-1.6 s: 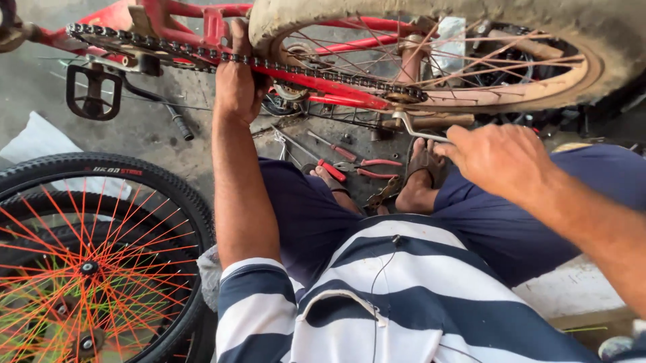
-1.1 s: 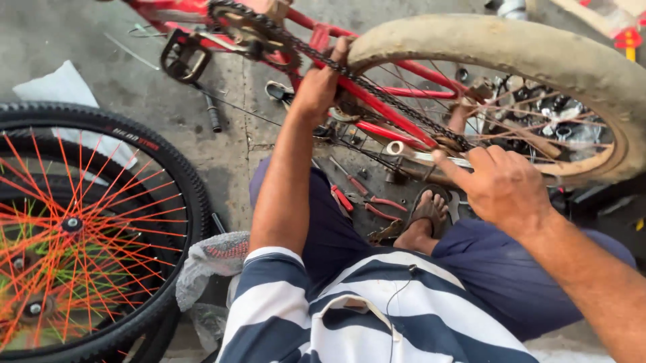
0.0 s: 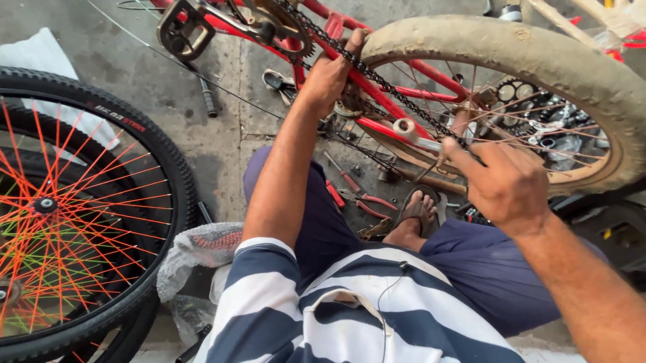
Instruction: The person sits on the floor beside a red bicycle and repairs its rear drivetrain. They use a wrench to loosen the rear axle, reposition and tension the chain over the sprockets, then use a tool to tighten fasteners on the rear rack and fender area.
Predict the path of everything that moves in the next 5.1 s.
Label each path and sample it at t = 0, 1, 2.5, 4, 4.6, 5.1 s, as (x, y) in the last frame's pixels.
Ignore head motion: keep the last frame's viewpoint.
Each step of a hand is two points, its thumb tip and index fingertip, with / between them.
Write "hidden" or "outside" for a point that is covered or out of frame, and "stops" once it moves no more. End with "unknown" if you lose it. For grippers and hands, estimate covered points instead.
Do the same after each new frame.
red bicycle: (338, 55) (337, 71) (318, 48) (334, 64) (335, 64) (345, 67)
long silver ring wrench: (444, 148) (472, 192) (441, 180) (448, 180) (451, 183) (450, 188)
left hand: (359, 36)/(369, 49) (341, 50)/(338, 67) (278, 104)/(272, 95) (247, 84)/(234, 69) (252, 80)/(243, 69) (297, 94)/(272, 73)
right hand: (467, 171)/(442, 150) (456, 192)/(465, 191) (438, 179)/(450, 180) (440, 182)/(449, 180) (444, 182)/(455, 182) (445, 186)/(454, 186)

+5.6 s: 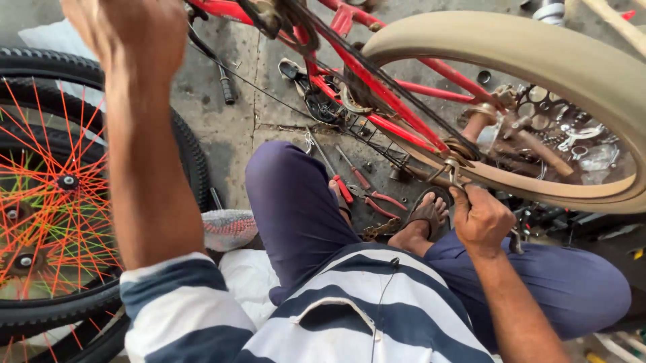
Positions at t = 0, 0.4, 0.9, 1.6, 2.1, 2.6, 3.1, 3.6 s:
red bicycle: (338, 45) (339, 46) (339, 38) (330, 19) (335, 43) (343, 61) (338, 50) (328, 48)
long silver ring wrench: (459, 187) (456, 184) (456, 179) (465, 174) (466, 186) (457, 193) (465, 186) (459, 190)
left hand: (179, 3)/(161, 8) (236, 48)/(230, 39) outside outside (302, 58)/(293, 53) (377, 87)/(384, 109) (400, 104)/(387, 106) (390, 105)/(385, 109)
right hand: (454, 186)/(463, 186) (452, 186)/(462, 185) (451, 179)/(463, 180) (461, 182)/(469, 169) (474, 199)/(481, 197) (450, 194)/(458, 196) (460, 190)/(478, 203) (449, 187)/(464, 198)

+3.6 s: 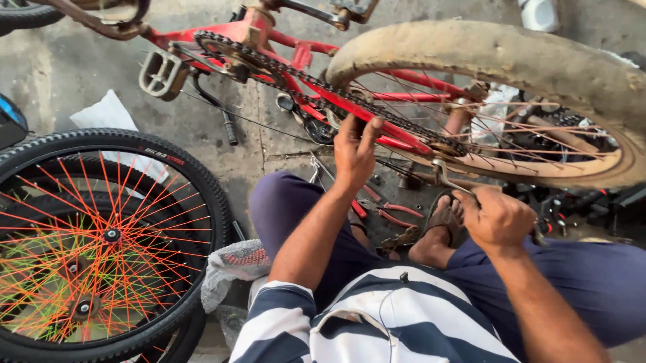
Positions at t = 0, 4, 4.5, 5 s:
red bicycle: (308, 81) hidden hidden (334, 105)
long silver ring wrench: (464, 191) (481, 208) (481, 199) (460, 201)
right hand: (453, 190)/(471, 198) (487, 214)/(502, 213) (489, 208)/(502, 205) (456, 199)/(472, 206)

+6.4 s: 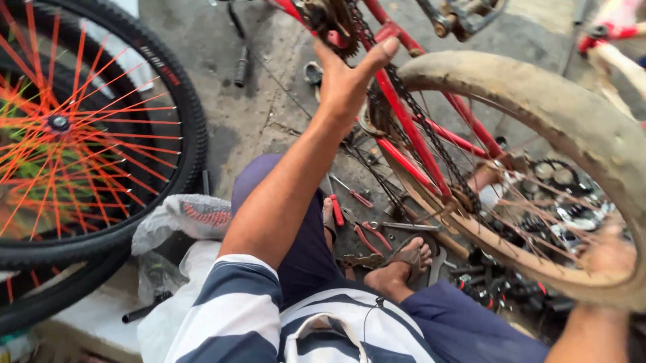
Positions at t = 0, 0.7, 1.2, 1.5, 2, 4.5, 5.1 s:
red bicycle: (384, 71) (386, 82) (385, 85) (380, 68) (387, 66) (391, 86) (385, 91)
wooden-handled hammer: (489, 193) (443, 152) (493, 167) (445, 175) (386, 220) (381, 239) (404, 234)
left hand: (388, 50)/(331, 25) (404, 47)/(335, 27) (401, 49)/(335, 23) (392, 45)/(331, 16) (284, 15)/outside (288, 69)/(274, 52) (279, 12)/(301, 31)
right hand: (599, 212)/(619, 209) (442, 197)/(471, 170) (453, 189)/(475, 164) (435, 186)/(463, 162) (385, 237)/(396, 218) (368, 248)/(381, 237) (438, 213)/(452, 196)

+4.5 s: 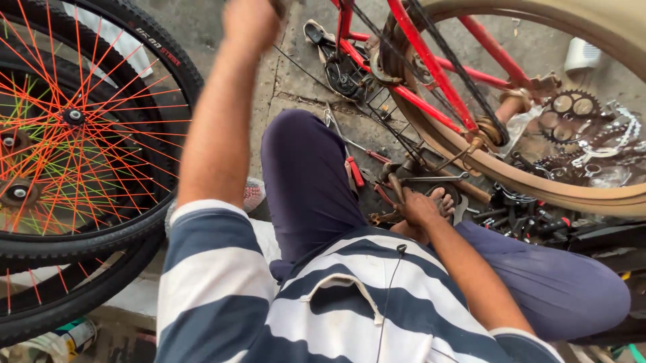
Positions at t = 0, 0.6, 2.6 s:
red bicycle: (404, 25) (405, 23) outside
wooden-handled hammer: (401, 194) (425, 183) (425, 183)
left hand: (291, 26)/(273, 9) outside outside
right hand: (390, 203)/(400, 191) (470, 145)/(485, 122) outside

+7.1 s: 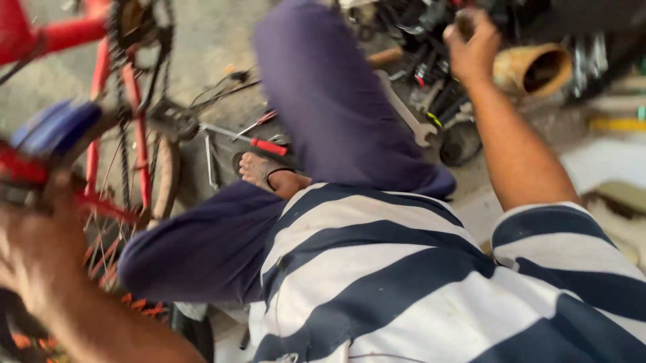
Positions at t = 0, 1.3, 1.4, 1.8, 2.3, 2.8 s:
red bicycle: (111, 71) (65, 47) (37, 49) (37, 37) (48, 40) (78, 32)
small steel spanners: (464, 25) (431, 76) (429, 79) (433, 68) outside (134, 121)
left hand: (72, 183)/(26, 210) (83, 187)/(42, 180) (84, 176)/outside (96, 179)/outside (33, 172)/(1, 152) (66, 184)/(12, 150)
right hand: (446, 25)/(456, 13) (430, 81)/(442, 69) (426, 75)/(439, 65) (432, 65)/(437, 61) outside (145, 126)/(126, 122)

